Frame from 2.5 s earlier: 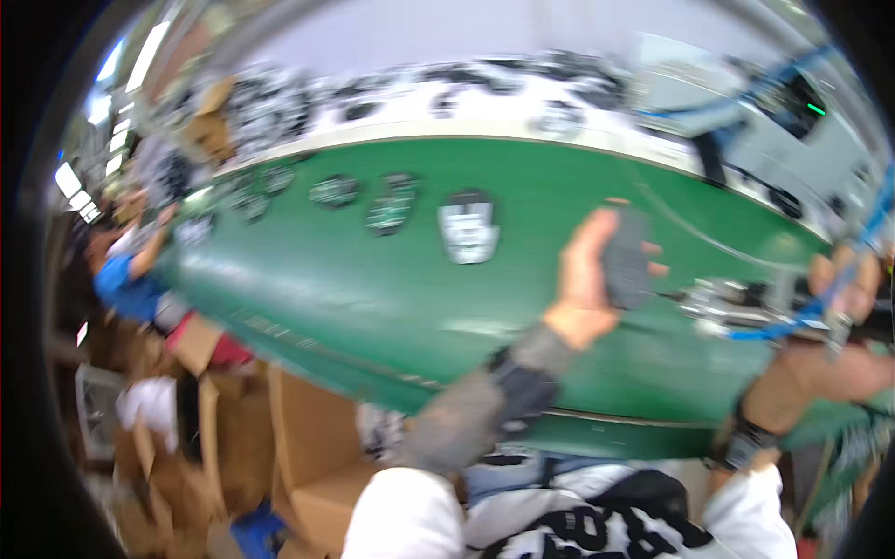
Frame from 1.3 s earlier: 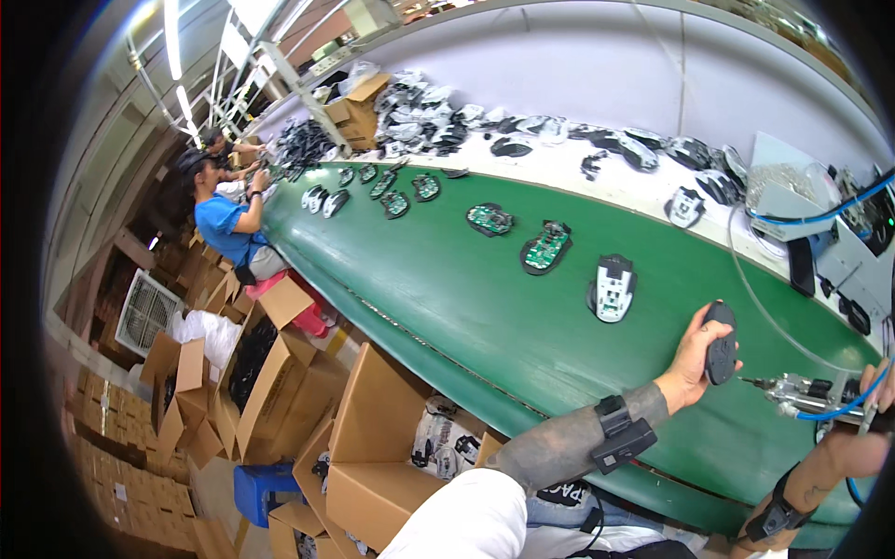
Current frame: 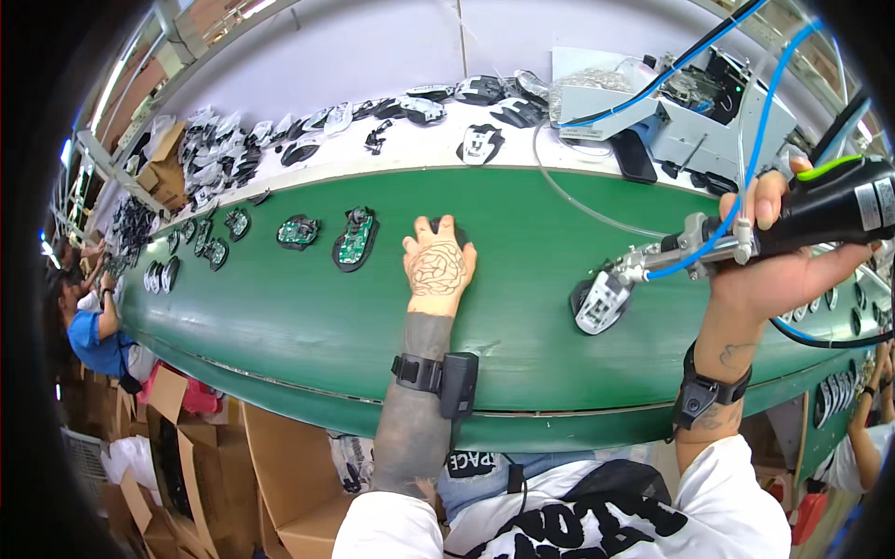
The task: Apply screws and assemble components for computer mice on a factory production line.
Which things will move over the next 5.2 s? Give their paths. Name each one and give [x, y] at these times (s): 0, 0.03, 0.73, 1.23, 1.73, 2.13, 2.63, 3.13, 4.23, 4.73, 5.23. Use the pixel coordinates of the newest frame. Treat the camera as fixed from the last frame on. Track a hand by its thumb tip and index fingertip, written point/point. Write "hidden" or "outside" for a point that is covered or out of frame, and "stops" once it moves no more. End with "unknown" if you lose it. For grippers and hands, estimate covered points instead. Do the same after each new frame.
black and green power screwdriver: [776, 224] [770, 223] [780, 223] [769, 238] [786, 227] [760, 243] [748, 243] [747, 254] [776, 250] [800, 317] [800, 293]
black and white mouse: [447, 240] [450, 241] [577, 260] [555, 261] [610, 272] [552, 263] [529, 238] [514, 248] [520, 249] [534, 256] [534, 256]
black and white mouse shell: [480, 144] [480, 144] [480, 144] [480, 144] [480, 144] [480, 144] [480, 144] [480, 144] [480, 144] [471, 147] [399, 224]
left hand: [466, 246]/[441, 218] [471, 243]/[448, 215] [533, 236]/[556, 212] [530, 236]/[546, 219] [550, 242]/[584, 236] [552, 235]/[556, 214] [487, 217]/[504, 193] [486, 223]/[500, 204] [542, 265]/[527, 235] [488, 154]/[458, 131] [419, 235]/[400, 204]
right hand: [862, 264]/[788, 158] [861, 260]/[785, 156] [858, 286]/[800, 169] [864, 289]/[808, 181] [854, 299]/[803, 176] [871, 288]/[826, 191] [840, 288]/[773, 174] [852, 295]/[796, 187] [862, 256]/[777, 182] [849, 332]/[794, 276] [861, 311]/[800, 240]

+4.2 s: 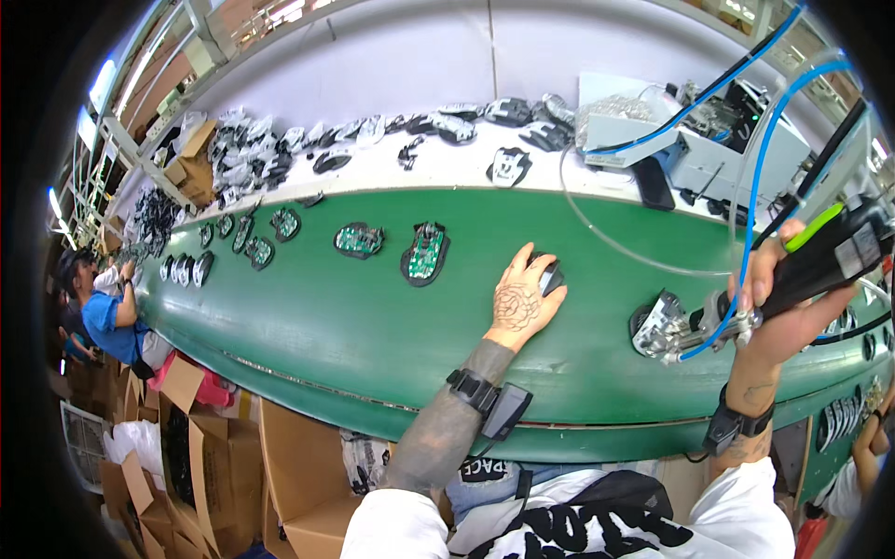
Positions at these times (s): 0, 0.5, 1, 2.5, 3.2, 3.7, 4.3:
black and green power screwdriver: [776, 286] [798, 349] [799, 327] [784, 334] [765, 357] [775, 384] [765, 361]
black and white mouse: [543, 275] [559, 292] stops
black and white mouse shell: [509, 166] [500, 170] [430, 242] [454, 257] stops
black and white mouse shell: [450, 129] [450, 129] [450, 129] [444, 130] [381, 298] [383, 237] [384, 252]
left hand: [563, 288]/[550, 259] [517, 177]/[489, 153] [449, 253]/[432, 222] [450, 150]/[446, 132] [397, 310]/[374, 275] [402, 250]/[378, 221] [357, 216]/[344, 195]
right hand: [860, 293]/[781, 223] [846, 365]/[794, 310] [858, 345]/[802, 276] [849, 340]/[821, 299] [844, 364]/[805, 309] [842, 395]/[817, 339] [823, 358]/[806, 317]

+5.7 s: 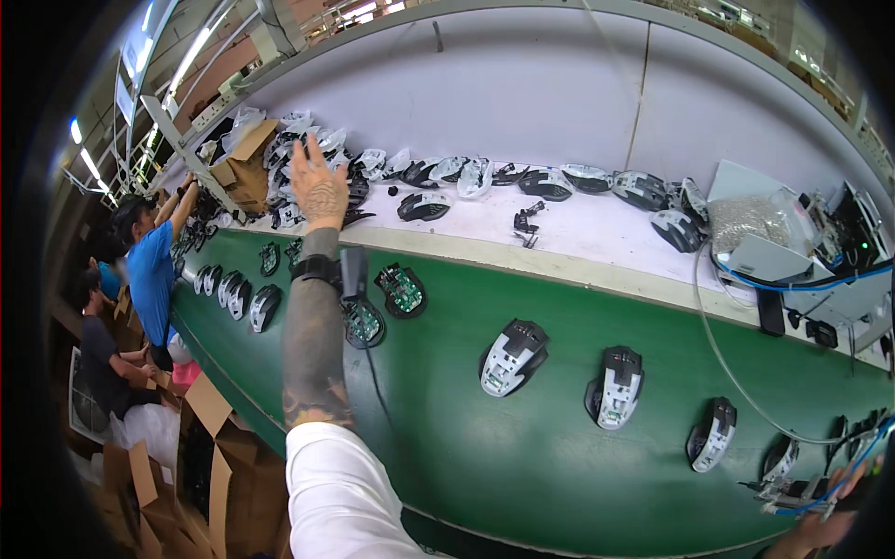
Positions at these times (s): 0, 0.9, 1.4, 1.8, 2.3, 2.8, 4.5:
black and green power screwdriver: [818, 492] [816, 499] [819, 500] [822, 501] [826, 502] [818, 516] hidden
black and white mouse shell: hidden hidden hidden hidden [405, 512] [351, 448] [475, 290]
black and white mouse shell: hidden hidden hidden hidden [406, 498] [385, 386] [398, 380]
left hand: [344, 167]/[315, 135] [441, 525]/[411, 521] [470, 511]/[448, 515] [473, 499]/[460, 499] [412, 520]/[404, 518] [397, 408]/[371, 390] [500, 301]/[477, 265]

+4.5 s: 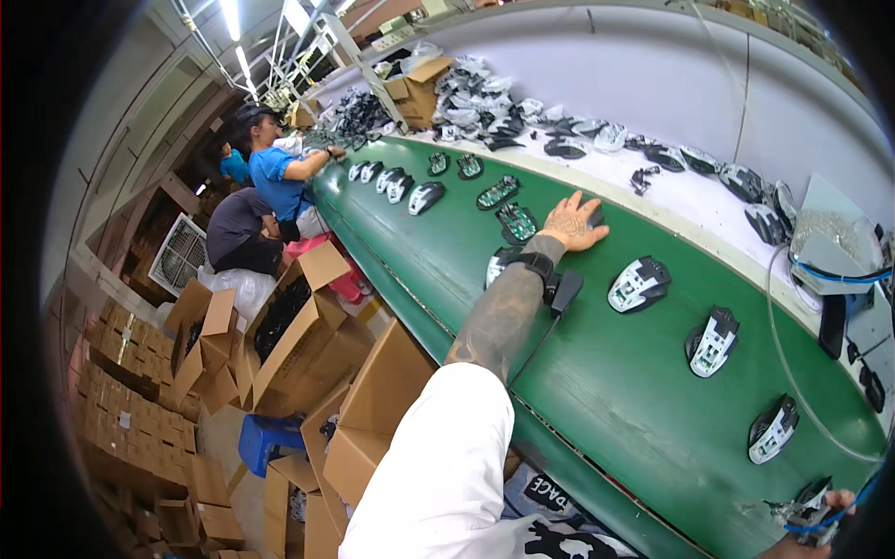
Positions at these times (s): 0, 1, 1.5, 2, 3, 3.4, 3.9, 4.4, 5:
black and green power screwdriver: hidden [822, 534] [818, 532] [813, 509] hidden hidden hidden hidden hidden
black and white mouse shell: [712, 342] [712, 342] [712, 342] [712, 342] [712, 342] [691, 318] [733, 381] [740, 414] [742, 416]
black and white mouse shell: [587, 217] [609, 231] stops
black and white mouse shell: [501, 267] [519, 227] [528, 228] [540, 229] [617, 280] stops
left hand: [604, 230]/[594, 198] [532, 212]/[505, 203] [537, 234]/[526, 203] [550, 241]/[542, 212] [722, 313]/[726, 278] [701, 331]/[705, 290] [717, 340]/[739, 340] [726, 377]/[749, 374] [725, 374]/[746, 374]

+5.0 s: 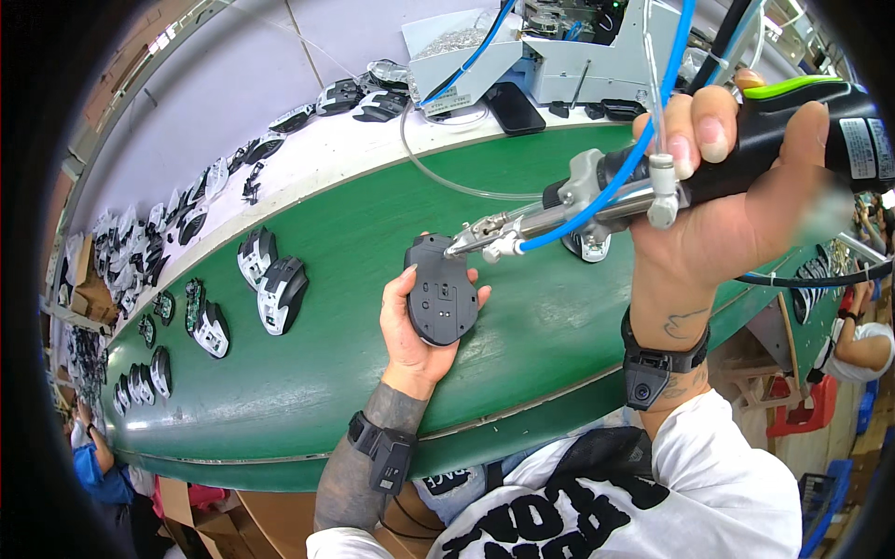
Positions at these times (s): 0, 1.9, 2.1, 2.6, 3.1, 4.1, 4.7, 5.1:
black and green power screwdriver: [692, 168] [636, 221] [638, 219] [641, 204] [691, 154] [693, 171] [680, 162] [679, 161]
black and white mouse shell: [441, 289] [414, 285] [422, 285] [435, 291] [529, 298] stops
black and white mouse shell: [281, 295] [281, 295] [281, 295] [281, 295] [345, 271] [458, 304] [431, 296] [436, 298]
left hand: [405, 270]/[435, 241] [387, 258]/[412, 245] [391, 262]/[416, 245] [402, 245]/[386, 223] [373, 279]/[347, 243] [430, 299]/[459, 253] [389, 271]/[418, 233] [395, 272]/[425, 229]
right hand: [812, 128]/[721, 85] [827, 185]/[696, 68] [806, 191]/[679, 73] [805, 147]/[680, 65] [788, 97]/[703, 52] [823, 161]/[732, 79] [801, 123]/[712, 68] [808, 132]/[717, 66]

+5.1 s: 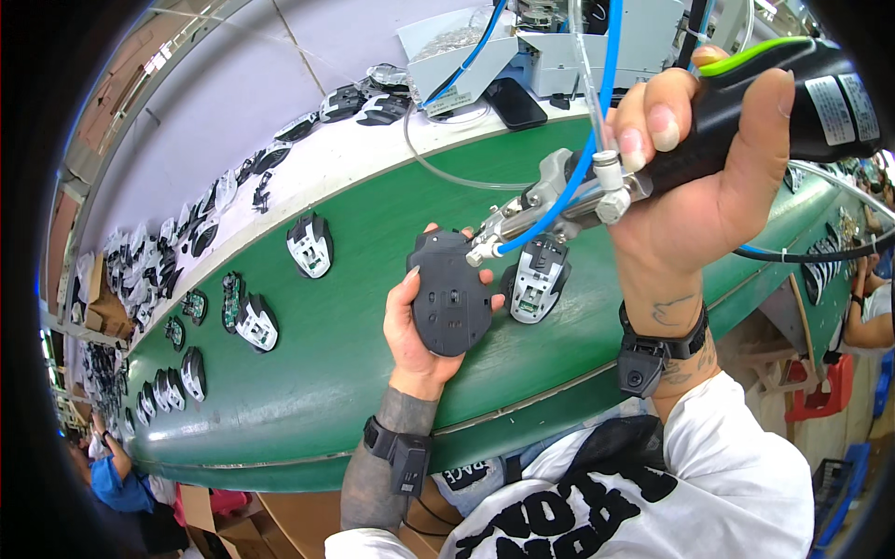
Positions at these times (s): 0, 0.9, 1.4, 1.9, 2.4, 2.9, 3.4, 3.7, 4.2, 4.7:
black and green power screwdriver: [671, 151] [602, 219] [604, 241] [612, 257] [650, 196] [675, 176] [687, 162] [683, 167] [682, 162] [693, 155]
black and white mouse shell: [449, 293] [411, 278] [435, 281] [444, 280] [464, 231] stops
black and white mouse shell: [309, 245] [309, 245] [309, 245] [309, 245] [309, 245] [371, 241] [469, 283] [476, 292] [452, 283] [451, 291]
left hand: [408, 269]/[435, 227] [371, 262]/[392, 236] [398, 263]/[419, 237] [400, 267]/[417, 233] [407, 216]/[378, 199] [368, 223]/[366, 205] [444, 278]/[451, 230] [453, 290]/[462, 232] [415, 263]/[433, 227] [420, 275]/[435, 228]
right hand: [799, 115]/[703, 56] [816, 156]/[671, 79] [828, 183]/[676, 87] [864, 220]/[706, 78] [828, 115]/[722, 50] [806, 113]/[729, 67] [799, 131]/[711, 66] [805, 155]/[716, 83] [793, 124]/[710, 63] [808, 127]/[721, 66]

